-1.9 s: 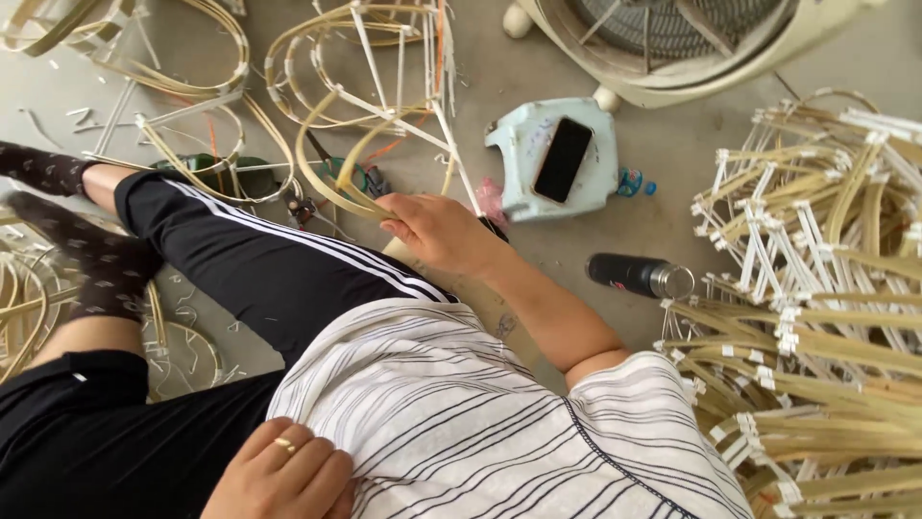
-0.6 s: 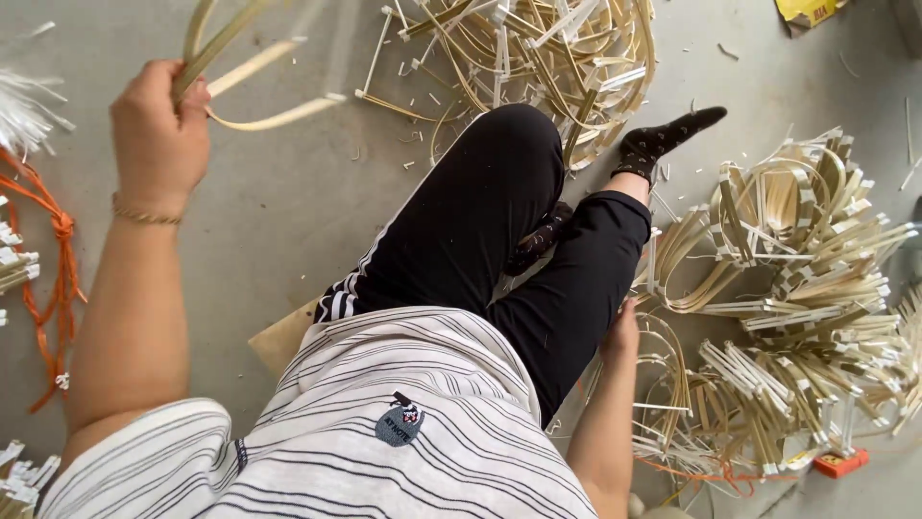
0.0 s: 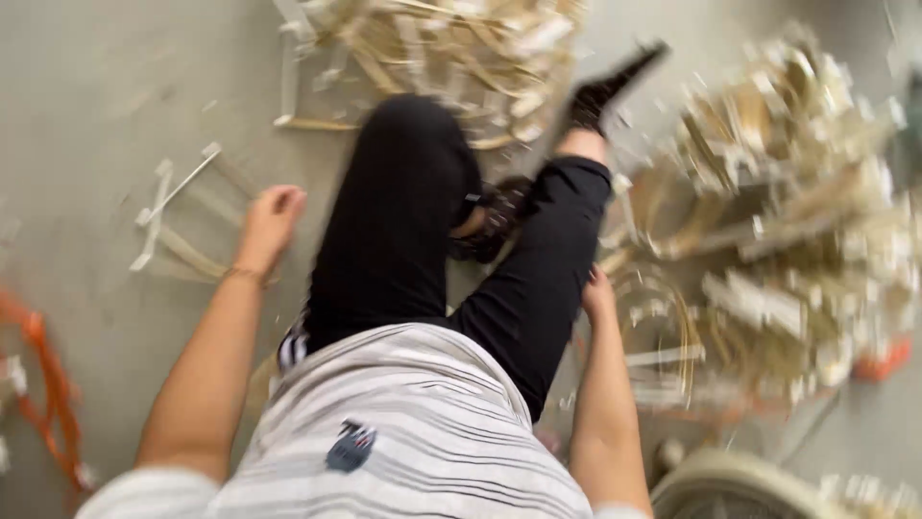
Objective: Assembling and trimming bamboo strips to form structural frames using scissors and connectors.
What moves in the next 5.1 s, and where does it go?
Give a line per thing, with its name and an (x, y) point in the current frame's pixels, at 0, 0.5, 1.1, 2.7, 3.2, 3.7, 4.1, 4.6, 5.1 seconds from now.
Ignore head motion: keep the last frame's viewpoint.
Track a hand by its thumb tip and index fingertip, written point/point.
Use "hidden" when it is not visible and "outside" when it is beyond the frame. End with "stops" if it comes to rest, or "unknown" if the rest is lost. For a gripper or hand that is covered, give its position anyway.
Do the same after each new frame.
U-shaped bamboo frame with white bindings and double white crossbar: hidden (633, 230) (722, 263) (536, 270) (561, 237) (653, 295) (638, 305) (625, 310) (641, 304)
left hand: (300, 196)/(296, 193) (391, 167)/(359, 105) (515, 209)/(517, 188) (488, 274)/(499, 326) (478, 239)/(496, 309) (530, 250)/(519, 306) (517, 260)/(537, 257) (530, 249)/(538, 241) (535, 266)/(541, 251)
right hand: (586, 276)/(590, 260) (571, 266)/(580, 259) (697, 324)/(698, 312) unknown

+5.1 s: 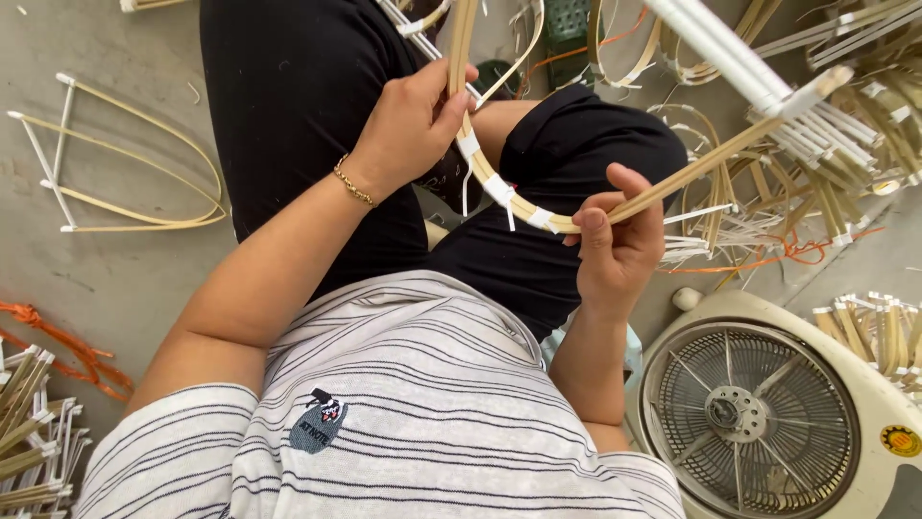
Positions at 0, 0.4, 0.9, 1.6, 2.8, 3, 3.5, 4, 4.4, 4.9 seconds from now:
U-shaped bamboo frame with white bindings and double white crossbar: (605, 130) (522, 133) (563, 157) (670, 167) (573, 175) (570, 186) (609, 135) (611, 172) (613, 146) (570, 98)
left hand: (464, 93)/(470, 72) (444, 77)/(451, 58) (469, 138)/(466, 123) (544, 165)/(546, 136) (496, 139)/(491, 151) (501, 137)/(497, 143) (513, 158)/(507, 150) (512, 178)/(525, 154) (514, 170)/(525, 155) (496, 128)/(505, 119)
right hand: (593, 207)/(616, 170) (545, 245)/(556, 210) (610, 207)/(613, 176) (713, 238)/(718, 197) (511, 132)/(500, 146) (521, 124)/(510, 129) (532, 173)/(545, 197) (539, 158)/(544, 167) (561, 133)/(554, 154) (601, 136)/(589, 139)

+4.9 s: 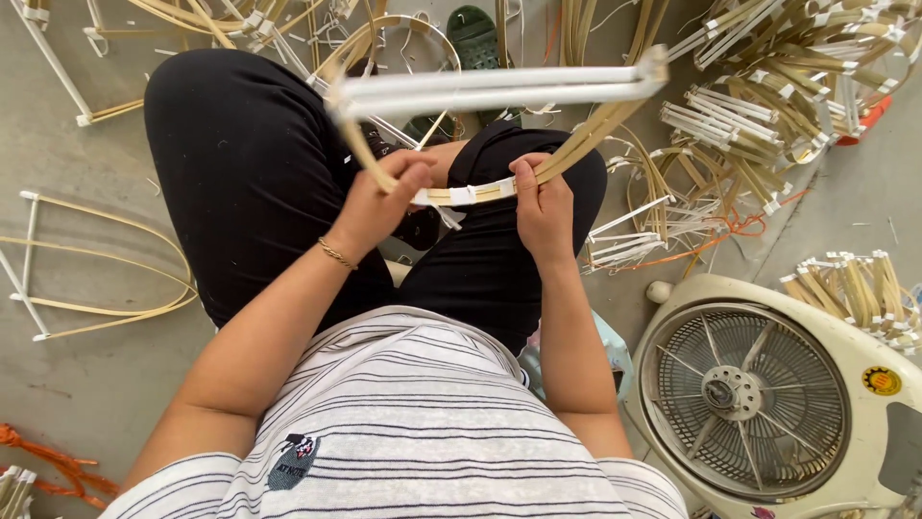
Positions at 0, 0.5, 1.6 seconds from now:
U-shaped bamboo frame with white bindings and double white crossbar: (487, 137) (405, 145) (386, 109)
left hand: (429, 176)/(436, 166) (411, 163)/(427, 178) (430, 151)/(441, 159)
right hand: (522, 163)/(514, 167) (452, 203)/(458, 211) (613, 235)/(607, 227)

